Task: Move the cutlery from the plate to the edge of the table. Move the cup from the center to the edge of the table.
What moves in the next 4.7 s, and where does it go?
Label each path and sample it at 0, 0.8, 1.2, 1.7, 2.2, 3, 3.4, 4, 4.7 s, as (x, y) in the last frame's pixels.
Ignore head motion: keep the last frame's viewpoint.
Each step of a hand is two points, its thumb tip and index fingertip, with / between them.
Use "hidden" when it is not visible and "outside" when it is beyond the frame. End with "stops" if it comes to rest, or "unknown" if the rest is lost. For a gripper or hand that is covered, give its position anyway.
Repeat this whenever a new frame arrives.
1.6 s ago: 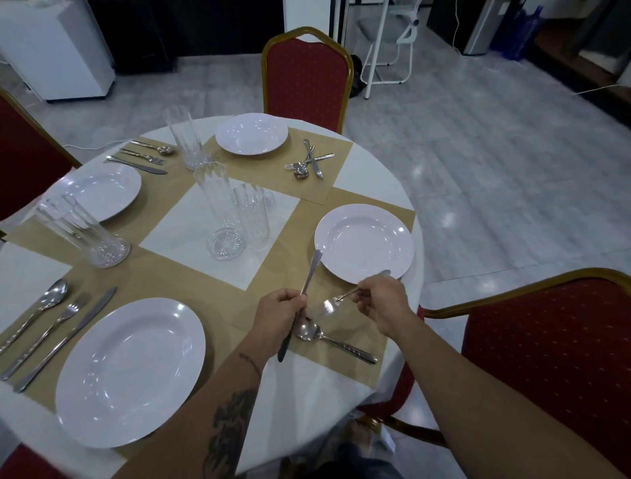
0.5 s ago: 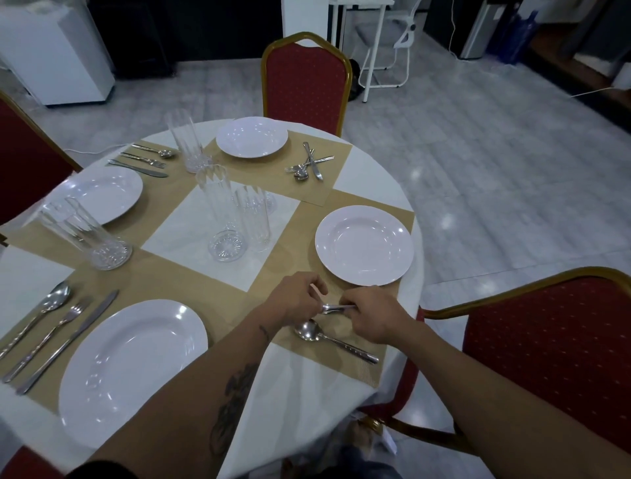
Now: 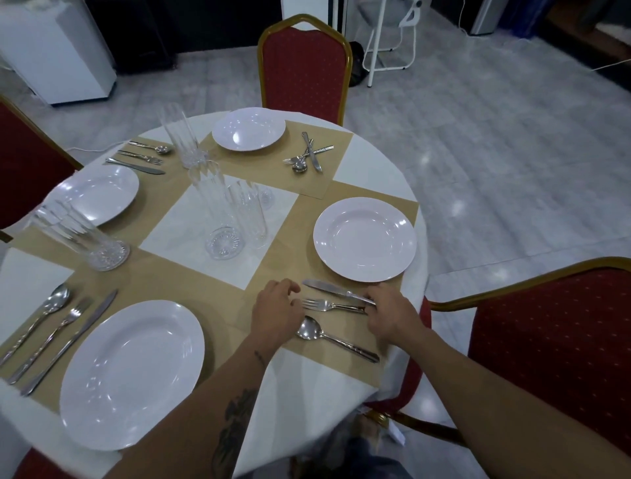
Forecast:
silver table knife: (340, 292) (336, 296) (338, 296) (335, 295) (341, 298) (341, 299) (340, 303) stops
silver fork: (335, 306) (332, 313) (334, 313) (331, 314) (343, 325) stops
silver spoon: (335, 339) (337, 339) (334, 340) (331, 352) (334, 347) (334, 346) (334, 346) (328, 346) (328, 346)
left hand: (294, 302)/(300, 291) (299, 311)/(300, 301) (294, 327)/(300, 319) (292, 335)/(299, 329) (294, 334)/(299, 332) (294, 329)/(298, 324) (294, 327)/(298, 323) (232, 271)/(235, 262) (244, 248)/(208, 228)
right hand: (370, 304)/(366, 305) (368, 313)/(364, 301) (375, 320)/(368, 308) (363, 325)/(355, 316) (380, 319)/(374, 314) (386, 319)/(381, 313) (387, 320)/(381, 315) (292, 248)/(293, 230) (241, 227)/(255, 207)

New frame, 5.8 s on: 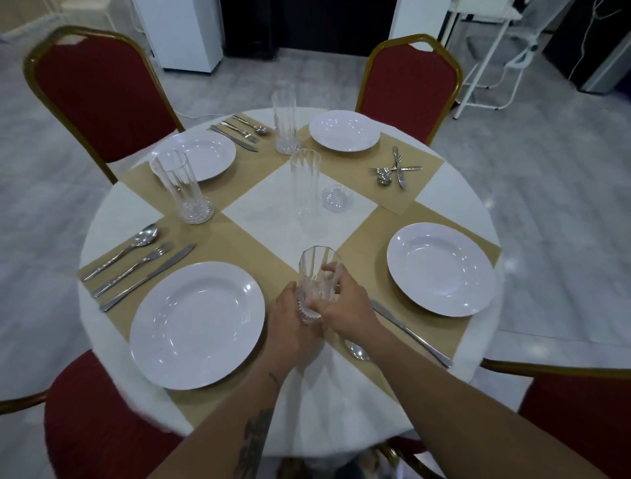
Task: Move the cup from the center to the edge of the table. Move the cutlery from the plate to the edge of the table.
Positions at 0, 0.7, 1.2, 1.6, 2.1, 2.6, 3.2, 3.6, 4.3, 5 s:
silver table knife: (398, 168) (398, 168) (398, 168) (398, 168) (398, 168) (398, 168) (398, 168) (402, 172) (391, 181) (394, 156)
silver fork: (396, 169) (396, 169) (396, 169) (396, 169) (396, 169) (396, 169) (396, 169) (396, 169) (400, 169) (401, 150)
silver spoon: (387, 175) (387, 175) (387, 175) (387, 175) (387, 175) (387, 175) (387, 175) (387, 175) (394, 173) (404, 173)
left hand: (326, 312)/(314, 293) (401, 345)/(403, 355) outside outside outside (610, 186)/(598, 182) (486, 173)/(478, 170) (440, 172)/(425, 174) (426, 181)/(411, 186) (408, 167)/(402, 171)
right hand: (307, 302)/(320, 269) (458, 346)/(454, 331) outside outside outside outside (497, 138)/(480, 135) (433, 147)/(416, 146) (411, 165)/(401, 167) (404, 149)/(407, 148)

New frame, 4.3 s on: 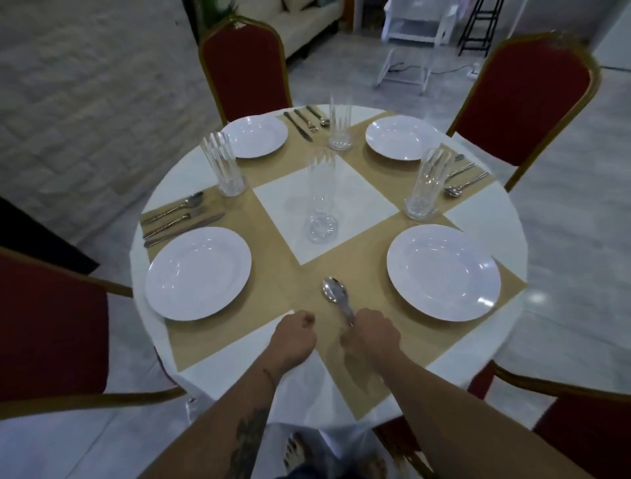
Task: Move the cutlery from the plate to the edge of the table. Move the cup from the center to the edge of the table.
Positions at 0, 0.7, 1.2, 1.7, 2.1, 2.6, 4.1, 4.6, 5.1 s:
silver table knife: (352, 321) (393, 340) (394, 355) (387, 334) (381, 325) (383, 330) (379, 320) stops
silver fork: (348, 316) (379, 327) (370, 348) (371, 348) (367, 342) (366, 341) (366, 341) (362, 337) (368, 345)
silver spoon: (344, 306) (343, 321) (344, 352) (343, 349) (343, 349) (341, 353) (345, 359) stops
left hand: (307, 328)/(314, 317) (348, 328)/(345, 319) (348, 358)/(350, 348) (369, 362)/(373, 346) (375, 352)/(371, 339) (345, 368)/(350, 360) (347, 369)/(357, 352) (339, 372)/(348, 358) (314, 268)/(317, 254)
right hand: (348, 333)/(354, 324) (387, 339)/(385, 342) (386, 347)/(393, 355) (391, 335)/(395, 326) (401, 352)/(404, 347) (404, 349)/(399, 347) (387, 338)/(385, 333) (377, 354)/(379, 348) (346, 229)/(356, 216)

